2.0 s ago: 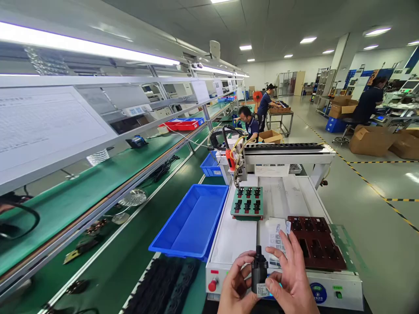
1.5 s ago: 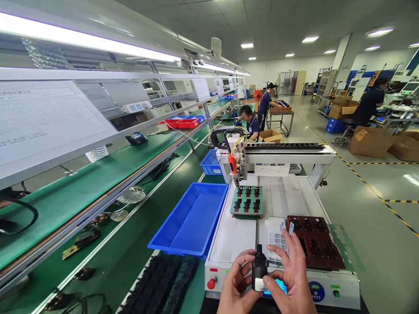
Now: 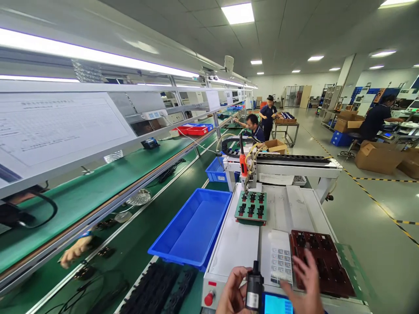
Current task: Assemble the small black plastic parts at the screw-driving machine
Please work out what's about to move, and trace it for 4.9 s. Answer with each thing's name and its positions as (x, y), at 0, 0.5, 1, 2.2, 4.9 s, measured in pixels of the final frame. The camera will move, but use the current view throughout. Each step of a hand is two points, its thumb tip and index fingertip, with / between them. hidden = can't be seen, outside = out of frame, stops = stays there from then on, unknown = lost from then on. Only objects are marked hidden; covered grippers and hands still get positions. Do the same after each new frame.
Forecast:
black plastic part: (255, 289) (248, 288) (243, 288) (244, 283) hidden
black plastic part: (323, 270) (323, 270) (298, 268) (258, 274) (249, 284)
black plastic part: (339, 272) (339, 272) (339, 272) (339, 272) (264, 279)
small silver label: (307, 247) (317, 242) (327, 236) (275, 241) (273, 241)
right hand: (288, 275)/(309, 252) (320, 269)/(336, 256) (307, 254)/(330, 239) (264, 275)/(277, 245) (278, 260)/(276, 244)

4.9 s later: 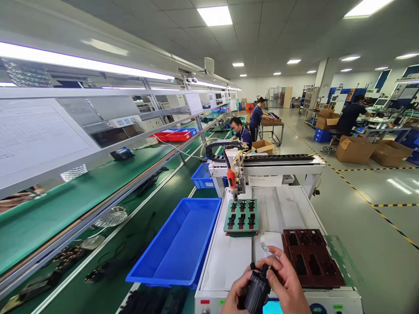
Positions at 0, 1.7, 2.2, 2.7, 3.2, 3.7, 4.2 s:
black plastic part: (257, 289) (282, 295) outside hidden hidden hidden hidden
sheet of silver labels: (272, 247) (272, 247) (272, 247) (279, 262) (283, 264) (291, 264) (296, 271)
left hand: outside/(253, 275) (273, 308)/(275, 283) outside/(298, 306) (273, 256)/(265, 242) (271, 256)/(266, 238) (280, 251)/(279, 257) (283, 254)/(279, 261)
right hand: (270, 266)/(267, 248) (269, 305)/(261, 288) outside outside (287, 261)/(285, 253) (290, 254)/(288, 259) (290, 262)/(284, 257)

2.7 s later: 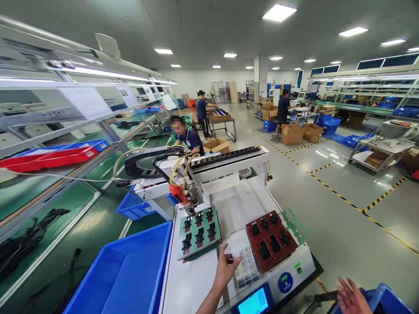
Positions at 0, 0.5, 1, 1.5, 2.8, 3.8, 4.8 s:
black plastic part: (255, 229) (255, 229) (255, 229) (255, 229) (255, 229) (233, 281) (231, 278)
sheet of silver labels: (243, 260) (244, 262) (248, 259) (252, 265) (239, 269) stops
small silver label: hidden hidden hidden hidden hidden (264, 224) (256, 230)
left hand: (239, 255)/(231, 244) (236, 257)/(230, 242) (243, 248)/(244, 253) (247, 249)/(245, 256) (234, 269)/(228, 250) (233, 307)/(228, 265) (238, 296)/(226, 270)
right hand: (353, 288)/(344, 274) (252, 253)/(249, 247) (253, 245)/(252, 251) (254, 253)/(248, 251) (280, 237)/(285, 224) (251, 256)/(267, 227) (242, 278)/(258, 237)

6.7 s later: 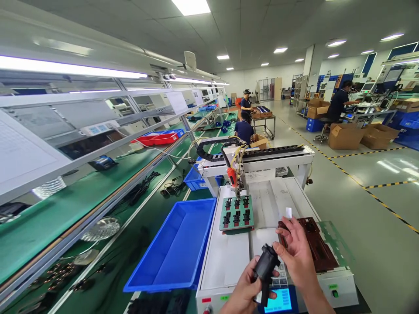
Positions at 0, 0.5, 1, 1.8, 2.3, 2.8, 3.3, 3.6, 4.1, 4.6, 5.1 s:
black plastic part: (264, 290) (247, 271) (249, 270) (247, 271) (246, 272) (244, 273) (236, 256) (242, 260) (243, 263) (247, 268) (247, 268)
black plastic part: (266, 263) (259, 265) (262, 265) (259, 266) (258, 260) (255, 259) (246, 245) (252, 251) (254, 254) (259, 261) (259, 261)
small silver label: (289, 212) (277, 234) (276, 232) (281, 237) (281, 239) (282, 233) hidden hidden hidden (274, 234) (278, 235)
left hand: (261, 283)/(269, 266) (265, 286)/(256, 253) (267, 282)/(258, 251) (263, 287)/(253, 252) (254, 266)/(255, 249) (250, 266)/(251, 249) (249, 255)/(244, 237) (256, 261)/(250, 240) (258, 268)/(251, 244) (266, 281)/(257, 250) (266, 279)/(257, 251)
right hand: (278, 240)/(289, 218) (274, 263)/(279, 238) (267, 266)/(278, 237) (273, 262)/(283, 240) (263, 273)/(284, 244) (262, 268)/(281, 239) (265, 270)/(266, 258) (242, 302)/(248, 258) (256, 290)/(261, 249) (267, 261)/(274, 238) (266, 262)/(278, 239)

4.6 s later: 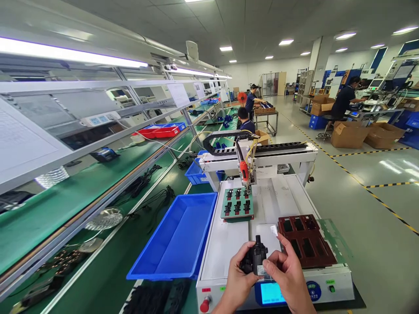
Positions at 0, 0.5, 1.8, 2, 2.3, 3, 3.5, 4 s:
black plastic part: (259, 256) (259, 256) (259, 273) (269, 273) (277, 278) (250, 264) stops
black plastic part: (310, 223) (310, 223) (316, 223) (289, 239) (268, 267) (265, 260) stops
small silver label: (274, 230) (278, 232) (323, 206) (305, 209) (279, 225) (266, 274) stops
left hand: (265, 276)/(257, 246) (266, 274)/(257, 246) (242, 269)/(252, 268) (262, 265)/(267, 266) (269, 288)/(272, 255) (264, 274)/(261, 250) stops
right hand: (267, 257)/(275, 234) (266, 258)/(278, 235) (308, 217)/(325, 210) (296, 223)/(306, 211) (279, 245)/(282, 229) (269, 267)/(271, 282) (269, 270)/(271, 286) (266, 273)/(270, 273)

